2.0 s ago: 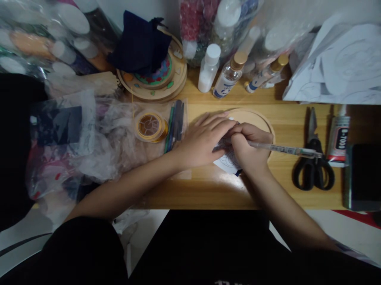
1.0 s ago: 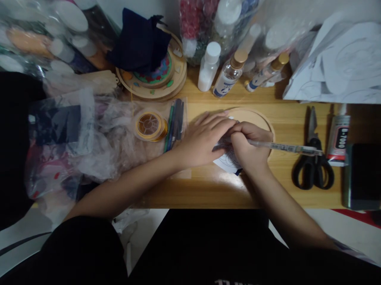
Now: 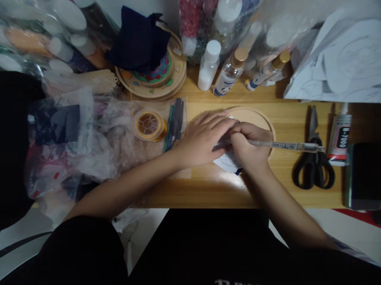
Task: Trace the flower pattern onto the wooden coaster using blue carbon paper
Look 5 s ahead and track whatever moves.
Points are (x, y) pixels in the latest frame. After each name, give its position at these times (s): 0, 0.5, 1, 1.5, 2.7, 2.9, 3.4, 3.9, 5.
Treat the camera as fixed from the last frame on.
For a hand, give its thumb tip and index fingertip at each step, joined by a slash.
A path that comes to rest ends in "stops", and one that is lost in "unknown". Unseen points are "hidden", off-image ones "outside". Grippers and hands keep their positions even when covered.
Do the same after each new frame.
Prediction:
clear-barrel pen with white grip: (276, 145) (276, 144) (277, 144) (277, 143) (316, 131) (333, 132) (341, 138) (338, 137) (335, 136)
left hand: (223, 146)/(237, 125) (223, 146)/(237, 125) (223, 147)/(237, 125) (223, 147)/(237, 125) (224, 147)/(237, 125) (223, 148)/(237, 125) (223, 147)/(237, 126) (225, 147)/(232, 139) (226, 148)/(232, 138)
right hand: (235, 136)/(229, 142) (235, 136)/(230, 142) (234, 136)/(229, 142) (235, 136)/(230, 142) (312, 109)/(290, 118) (346, 100)/(303, 117) outside/(299, 120) (363, 94)/(296, 119) (352, 94)/(292, 118)

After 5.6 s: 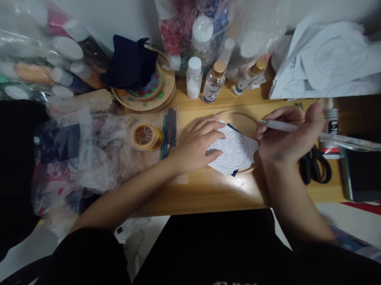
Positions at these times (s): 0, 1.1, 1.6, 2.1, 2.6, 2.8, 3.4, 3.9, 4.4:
clear-barrel pen with white grip: (313, 133) (268, 153) (266, 153) (265, 152) stops
left hand: (219, 151)/(224, 141) (211, 141)/(224, 141) (210, 141)/(226, 136) stops
right hand: (316, 96)/(273, 120) (228, 140)/(221, 147) (228, 141)/(220, 147) (227, 141)/(220, 147) (225, 141)/(218, 146) stops

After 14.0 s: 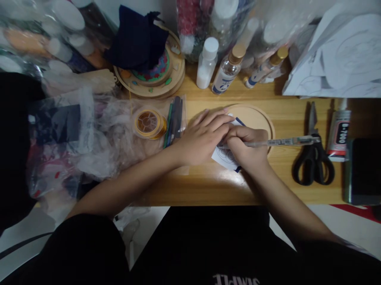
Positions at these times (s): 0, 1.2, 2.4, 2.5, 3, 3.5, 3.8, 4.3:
clear-barrel pen with white grip: (271, 143) (268, 141) (267, 138) (267, 138) (267, 138) (280, 137) (283, 138) (271, 139)
right hand: (229, 139)/(227, 147) (229, 137)/(227, 146) (232, 138)/(229, 147) (232, 138)/(229, 147) (232, 138)/(229, 147) (239, 137)/(231, 144) (241, 137)/(233, 142) (236, 137)/(230, 144)

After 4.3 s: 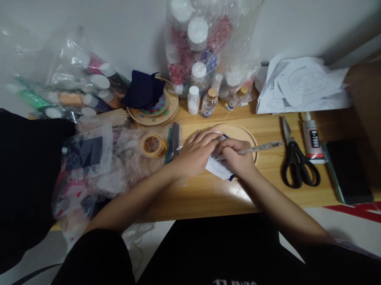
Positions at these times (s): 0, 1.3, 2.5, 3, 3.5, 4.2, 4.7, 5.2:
clear-barrel pen with white grip: (251, 150) (247, 139) (235, 169) stops
white flower pattern paper: (221, 161) (221, 161) (218, 154) (223, 154) (221, 154) (221, 154) (224, 151) (223, 152)
left hand: (209, 152)/(223, 142) (203, 154)/(206, 150) (236, 188)/(232, 175) (218, 168)/(221, 162) (217, 171)/(219, 163) (219, 172)/(221, 163) (225, 174)/(224, 166) (226, 175)/(223, 166)
right hand: (224, 150)/(220, 156) (228, 126)/(219, 148) (223, 157)/(217, 148) (223, 157)/(220, 150) (223, 156)/(220, 150) (225, 157)/(216, 151) stops

